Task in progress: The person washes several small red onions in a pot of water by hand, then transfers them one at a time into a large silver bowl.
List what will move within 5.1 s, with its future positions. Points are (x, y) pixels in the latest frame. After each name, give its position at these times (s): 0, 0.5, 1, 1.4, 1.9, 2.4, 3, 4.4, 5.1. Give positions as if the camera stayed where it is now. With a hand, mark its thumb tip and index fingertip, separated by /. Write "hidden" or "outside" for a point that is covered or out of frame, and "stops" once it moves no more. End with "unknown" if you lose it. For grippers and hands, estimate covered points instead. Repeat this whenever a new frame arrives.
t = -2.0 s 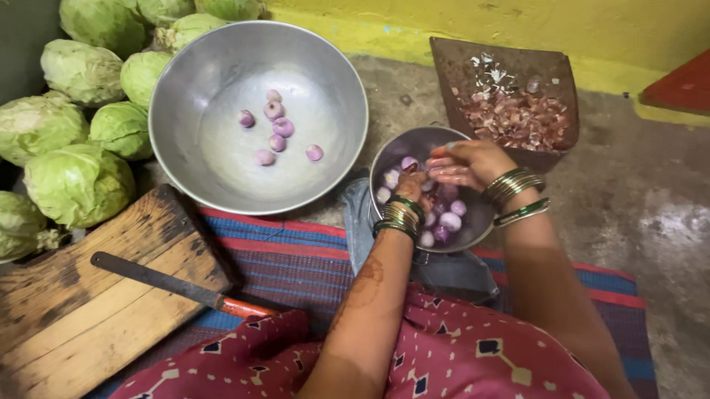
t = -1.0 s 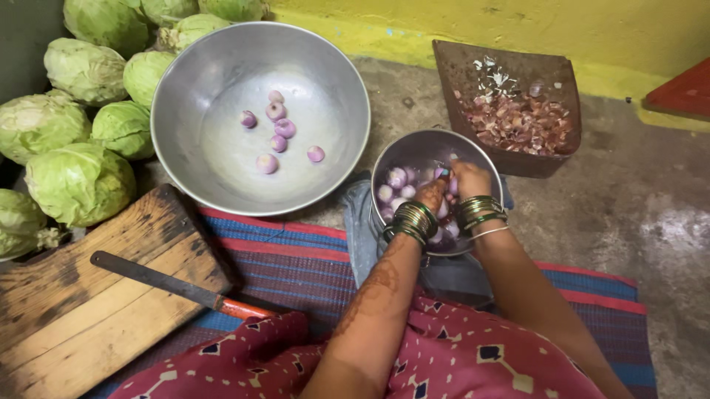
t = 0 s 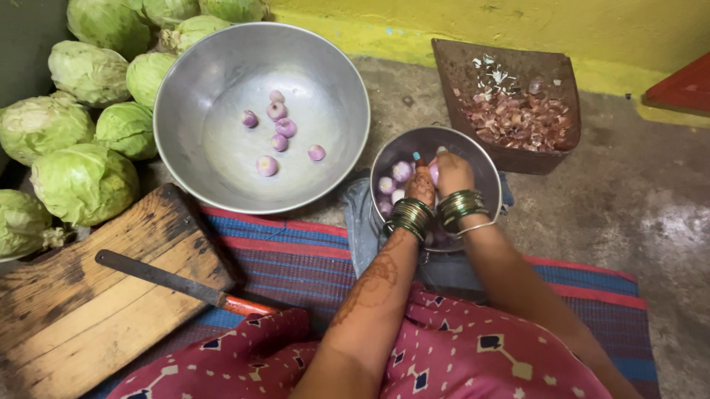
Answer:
left hand: (429, 167)/(422, 156) (416, 169)/(417, 169) (396, 169)/(414, 169) (398, 165)/(421, 165) (403, 165)/(422, 163) (429, 174)/(424, 161) (429, 178)/(430, 157) (425, 186)/(423, 176) (424, 173)/(418, 169)
right hand: (444, 148)/(437, 162) (432, 160)/(425, 167) (438, 190)/(429, 176) (423, 178)/(427, 181) (431, 172)/(438, 170) (437, 200)/(436, 186) (437, 210)/(443, 193) (443, 198)/(438, 183) (460, 182)/(456, 177)

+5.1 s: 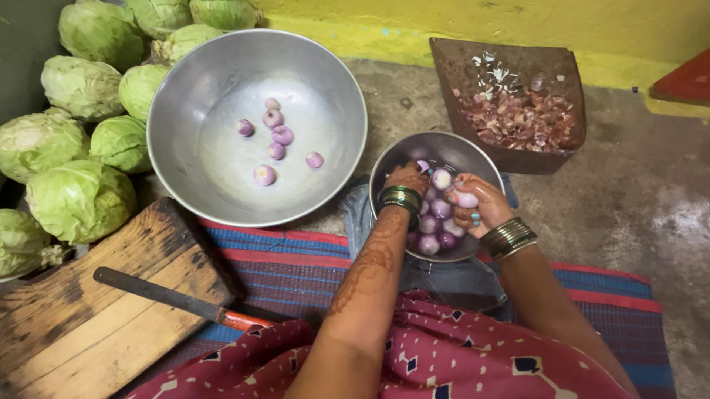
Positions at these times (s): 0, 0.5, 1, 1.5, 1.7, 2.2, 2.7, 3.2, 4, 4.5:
pale white peeled onion: (442, 178) (442, 178) (442, 178) (442, 178) (442, 178) (442, 178) (442, 178) (442, 178) (456, 184) (455, 167)
small purple peeled onion: hidden hidden hidden hidden hidden hidden (351, 110) (306, 169) stops
small pale pink onion: (465, 199) (469, 187) (439, 203) (441, 184) hidden hidden hidden (305, 145) stops
left hand: (427, 177)/(421, 173) (428, 177)/(419, 170) (430, 204)/(434, 185) (432, 177)/(420, 169) (434, 161)/(432, 158) (439, 172)/(420, 157) (365, 112)/(351, 101) (376, 134)/(372, 123) (435, 182)/(429, 173) (424, 161)/(424, 155)
right hand: (464, 185)/(460, 181) (471, 182)/(465, 171) (432, 212)/(434, 196) (437, 193)/(440, 181) (450, 156)/(452, 167) (455, 194)/(447, 180) (434, 214)/(432, 193) (450, 171)/(442, 190) (429, 205)/(436, 182) (434, 215)/(430, 196)

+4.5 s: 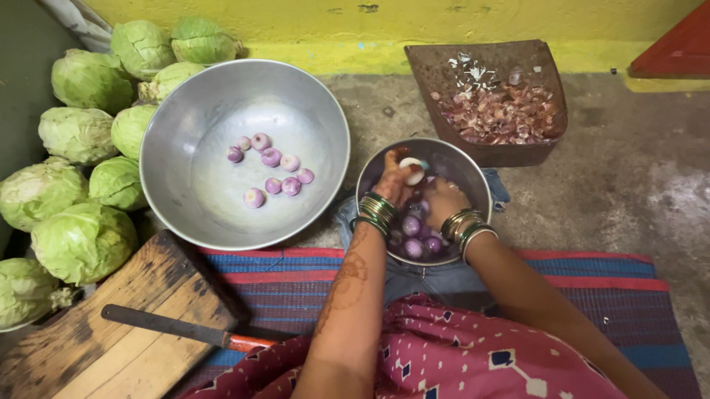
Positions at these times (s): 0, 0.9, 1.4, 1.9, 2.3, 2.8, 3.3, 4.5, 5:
left hand: (410, 163)/(410, 157) (415, 162)/(414, 147) (413, 171)/(408, 161) (415, 202)/(410, 188) (424, 189)/(414, 175) (416, 160)/(422, 158) (420, 194)/(414, 179) (413, 176)/(401, 167) (424, 186)/(423, 177)
right hand: (427, 214)/(421, 196) (427, 222)/(421, 203) (422, 218)/(432, 205) (436, 213)/(433, 188) (430, 204)/(431, 183) (431, 184)/(439, 189) (436, 211)/(432, 194) (428, 185)/(430, 179) (431, 199)/(432, 180)

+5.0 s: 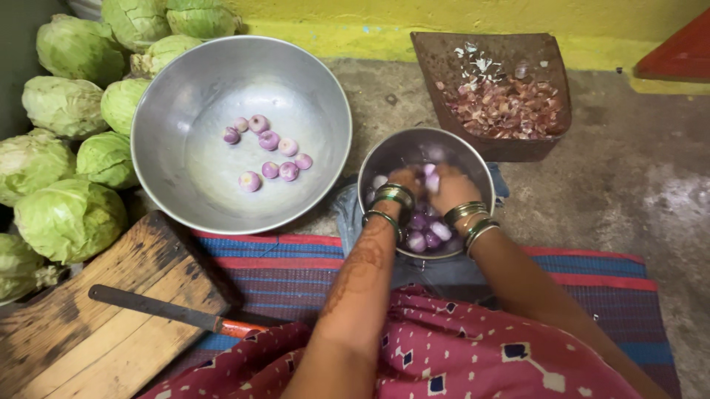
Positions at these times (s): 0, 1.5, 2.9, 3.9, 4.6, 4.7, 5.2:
pale white peeled onion: hidden (298, 150) (260, 191) stops
large light purple onion: hidden (412, 209) (405, 169) stops
left hand: (424, 180)/(424, 171) (270, 132)/(279, 120) (396, 144)/(412, 148) (399, 158)/(400, 156) (395, 146)/(399, 157) (396, 147)/(398, 154) (399, 155)/(399, 155)
right hand: (432, 194)/(434, 174) (431, 212)/(427, 197) (421, 194)/(421, 193) (424, 199)/(421, 189) (423, 175)/(417, 174) (421, 173)/(418, 179) (425, 175)/(410, 173)

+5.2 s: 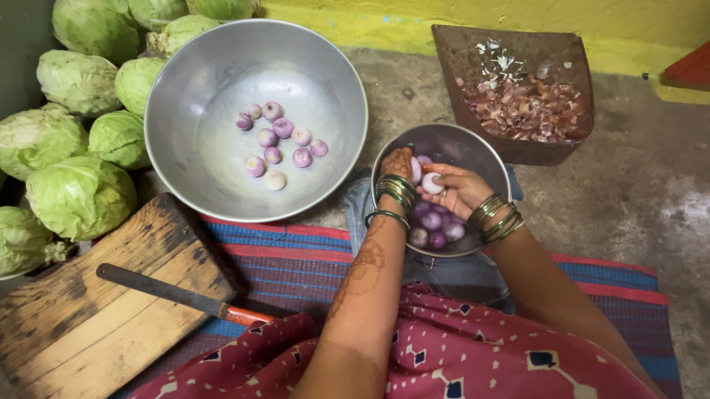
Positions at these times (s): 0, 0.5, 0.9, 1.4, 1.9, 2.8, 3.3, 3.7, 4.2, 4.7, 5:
large light purple onion: (415, 170) hidden hidden hidden (427, 160) stops
small pink peeled onion: hidden hidden hidden (442, 151) (414, 130) (417, 131) (420, 131) (423, 131) (420, 127) (423, 129) (426, 131)
left hand: (414, 151)/(414, 151) (432, 184)/(421, 165) (425, 186)/(411, 166) (443, 167)/(433, 137) (422, 128)/(412, 122) (423, 128)/(414, 124) stops
right hand: (442, 173)/(426, 170) (448, 186)/(447, 170) (447, 197)/(449, 192) (464, 151)/(457, 156) (419, 221)/(424, 192) (444, 177)/(436, 164) (420, 210)/(421, 201) (418, 216)/(419, 209) (451, 158)/(442, 156) (462, 149)/(457, 157) (444, 196)/(440, 177)

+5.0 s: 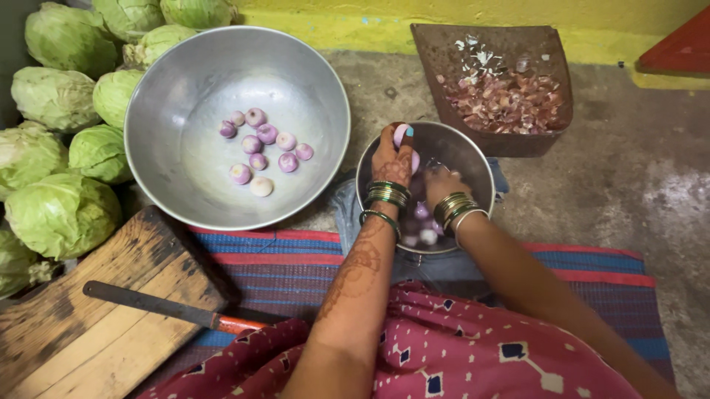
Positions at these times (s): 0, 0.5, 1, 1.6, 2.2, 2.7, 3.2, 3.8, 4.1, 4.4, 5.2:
large light purple onion: (414, 161) (416, 162) (417, 162) (425, 164) (364, 145) (315, 131) (237, 189) stops
small pink peeled onion: (401, 134) (400, 136) (397, 139) (418, 143) (357, 131) (309, 121) (260, 115) stops
small purple peeled onion: hidden hidden hidden (451, 182) (356, 163) (267, 145) (193, 140) stops
left hand: (409, 131)/(398, 126) (411, 132)/(400, 127) (411, 130)/(401, 126) (410, 132)/(423, 128) (416, 138)/(432, 146) (281, 129)/(292, 112) (307, 122)/(314, 116) (422, 155)/(435, 154) (406, 151)/(410, 150) (394, 157)/(395, 153) (412, 157)/(406, 156)
right hand: (430, 194)/(425, 175) (421, 195)/(412, 182) (435, 159)/(438, 155) (468, 149)/(467, 144) (420, 162)/(430, 131) (453, 172)/(446, 165) (441, 233)/(429, 197) (433, 169)/(423, 133) (440, 152)/(433, 138) (411, 197)/(408, 170) (426, 176)/(419, 174)

